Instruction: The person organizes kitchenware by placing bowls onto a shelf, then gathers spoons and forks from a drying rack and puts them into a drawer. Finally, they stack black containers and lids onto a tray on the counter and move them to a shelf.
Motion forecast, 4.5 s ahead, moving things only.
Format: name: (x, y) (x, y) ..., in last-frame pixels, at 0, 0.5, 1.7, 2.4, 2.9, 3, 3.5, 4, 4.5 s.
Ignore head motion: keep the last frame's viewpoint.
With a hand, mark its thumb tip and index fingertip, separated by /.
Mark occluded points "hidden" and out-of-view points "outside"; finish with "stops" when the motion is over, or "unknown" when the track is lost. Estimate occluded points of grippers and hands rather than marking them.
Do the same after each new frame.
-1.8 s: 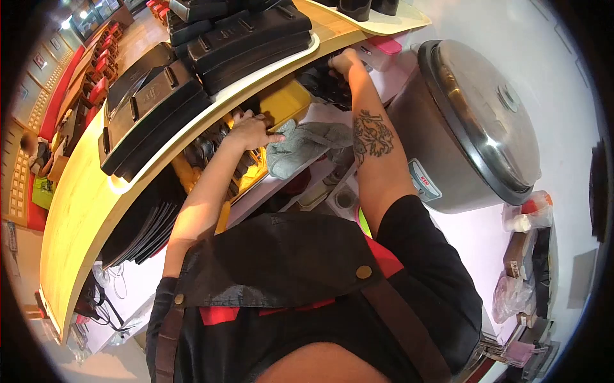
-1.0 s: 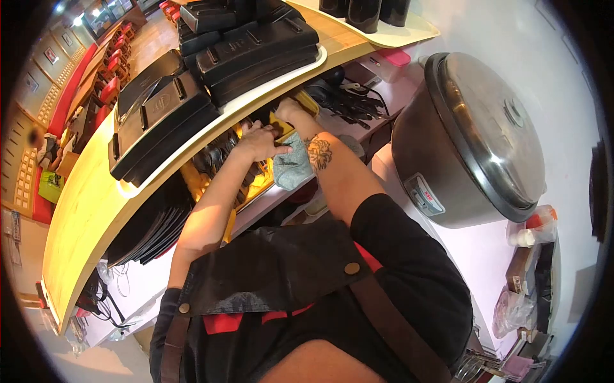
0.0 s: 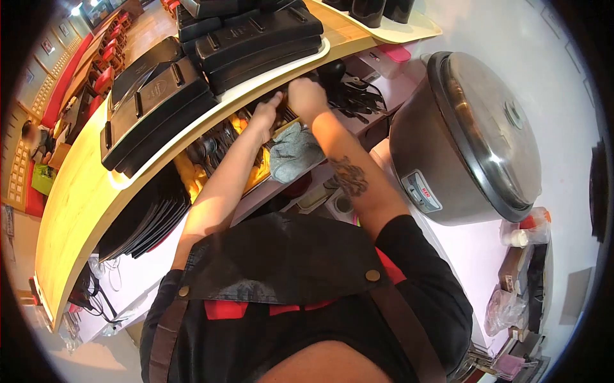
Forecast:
stack of small sauce dishes: (291, 98) (290, 100) (280, 107) (279, 107) (279, 110) (280, 113) (286, 104) (281, 106) hidden
small black sauce dishes: hidden hidden hidden hidden hidden hidden (321, 83) (317, 84) (280, 104)
left hand: (282, 94)/(285, 95) (273, 86)/(287, 93) (269, 87)/(284, 91) (267, 86)/(282, 89) (273, 87)/(286, 89) stops
right hand: (296, 88)/(297, 89) (300, 82)/(304, 75) (285, 89)/(291, 89) (280, 92)/(282, 92) (281, 96)/(282, 93) (281, 94)/(282, 92) (333, 76)/(337, 72) (316, 83)/(316, 76) (280, 109)/(281, 100)

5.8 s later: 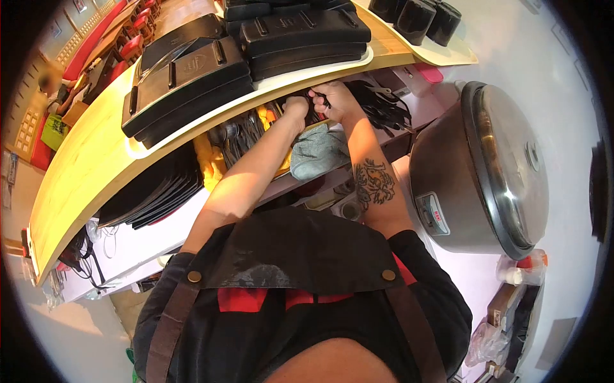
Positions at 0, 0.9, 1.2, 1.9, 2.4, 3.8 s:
small black sauce dishes: (313, 103) (298, 120) (294, 118) stops
left hand: (304, 94)/(315, 93) (306, 105)/(299, 102) (297, 92)/(294, 86) (293, 81)/(289, 72) (287, 93)/(285, 83) (300, 94)/(292, 82)
right hand: (312, 85)/(312, 81) (296, 106)/(300, 105) (301, 107)/(304, 102) (362, 89)/(360, 85) (317, 113)/(314, 107) (362, 93)/(364, 90)

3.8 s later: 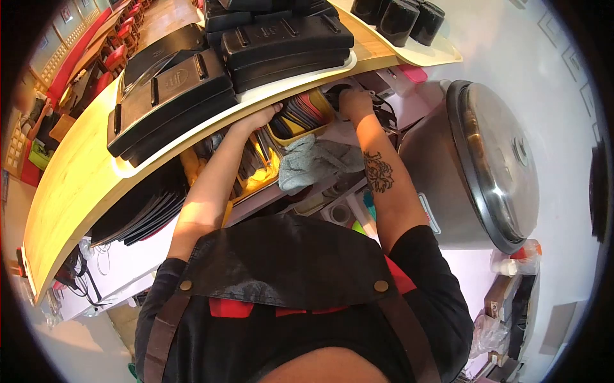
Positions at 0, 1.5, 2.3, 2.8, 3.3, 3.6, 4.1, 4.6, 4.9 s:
small black sauce dish: hidden hidden hidden hidden hidden (345, 93) (297, 112) (288, 114) (290, 108)
metal spoon: hidden (266, 161) (239, 148) hidden hidden hidden hidden hidden hidden
left hand: (284, 102)/(275, 89) (204, 155)/(212, 162) (236, 134)/(235, 131) (239, 134)/(230, 130) (299, 141)/(290, 120) (302, 148)/(290, 119) (301, 149)/(291, 117) (300, 150)/(283, 123) (300, 149)/(283, 122)
right hand: (346, 97)/(348, 94) (247, 141)/(251, 144) (237, 140)/(240, 137) (359, 92)/(362, 89) (356, 90)/(358, 87) (347, 81)/(351, 80) (297, 97)/(297, 96) (296, 119)/(298, 116) (294, 107)/(298, 109)

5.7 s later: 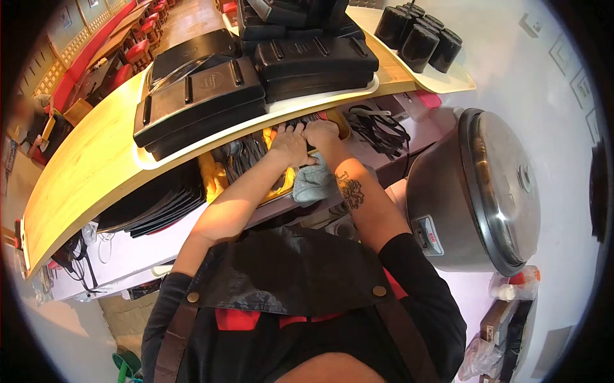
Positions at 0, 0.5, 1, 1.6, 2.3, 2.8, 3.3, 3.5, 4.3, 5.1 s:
small black sauce dish: hidden hidden hidden hidden hidden hidden (383, 104) (377, 105) (309, 129) (316, 128)
left hand: (315, 160)/(302, 128) (315, 160)/(308, 131) (315, 160)/(308, 131) (315, 160)/(307, 133) (314, 159)/(307, 133) (312, 158)/(305, 132) (312, 159)/(304, 138) (313, 161)/(306, 138) (315, 183)/(313, 145) (324, 169)/(309, 139)
right hand: (309, 130)/(311, 128) (353, 110)/(364, 104) (368, 118)/(372, 116) (378, 110)/(379, 109) (377, 103)/(379, 101) (377, 115)/(379, 113) (383, 106)/(390, 102) (373, 106)/(378, 101) (316, 130)/(322, 124) (327, 120)/(322, 113)

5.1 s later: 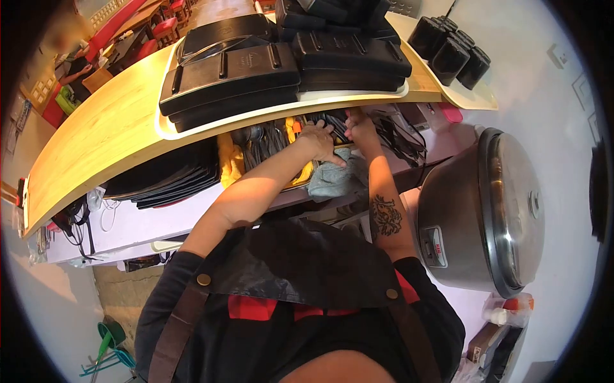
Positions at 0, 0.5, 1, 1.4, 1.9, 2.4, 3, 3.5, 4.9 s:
left hand: (343, 166)/(331, 134) (342, 165)/(332, 130) (340, 163)/(328, 133) (344, 162)/(335, 133) (357, 160)/(351, 136) (356, 156)/(353, 131) (348, 162)/(335, 131) (344, 147)/(340, 126) (385, 123)/(393, 124)
right hand: (351, 118)/(347, 111) (341, 123)/(339, 124) (342, 117)/(348, 114) (396, 126)/(403, 122) (393, 122)/(396, 120) (378, 113)/(379, 113) (339, 119)/(338, 119) (338, 124)/(337, 129) (394, 130)/(397, 129)

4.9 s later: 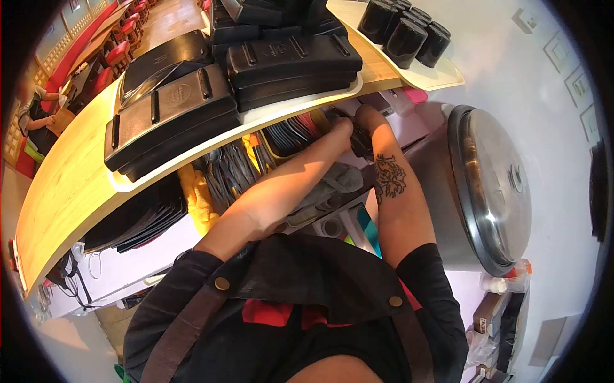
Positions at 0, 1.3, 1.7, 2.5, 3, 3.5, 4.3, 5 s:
bunch of metal spoons and forks: (361, 140) (234, 202) (199, 217) (203, 212) (210, 211) (207, 209) (196, 209) (152, 219)
white plastic spoon: hidden hidden (286, 127) (298, 137) stops
left hand: (345, 117)/(354, 117) (292, 137)/(294, 144) (238, 164)/(238, 159) (240, 165)/(239, 158) (233, 169)/(231, 158) (226, 170)/(227, 166) (226, 174)/(224, 163) (244, 202)/(231, 173)
right hand: (356, 122)/(359, 121) (344, 115)/(342, 110) (297, 124)/(299, 115) (243, 152)/(247, 143) (233, 163)/(238, 155) (234, 174)/(236, 157) (234, 159)/(239, 147) (239, 183)/(238, 176)

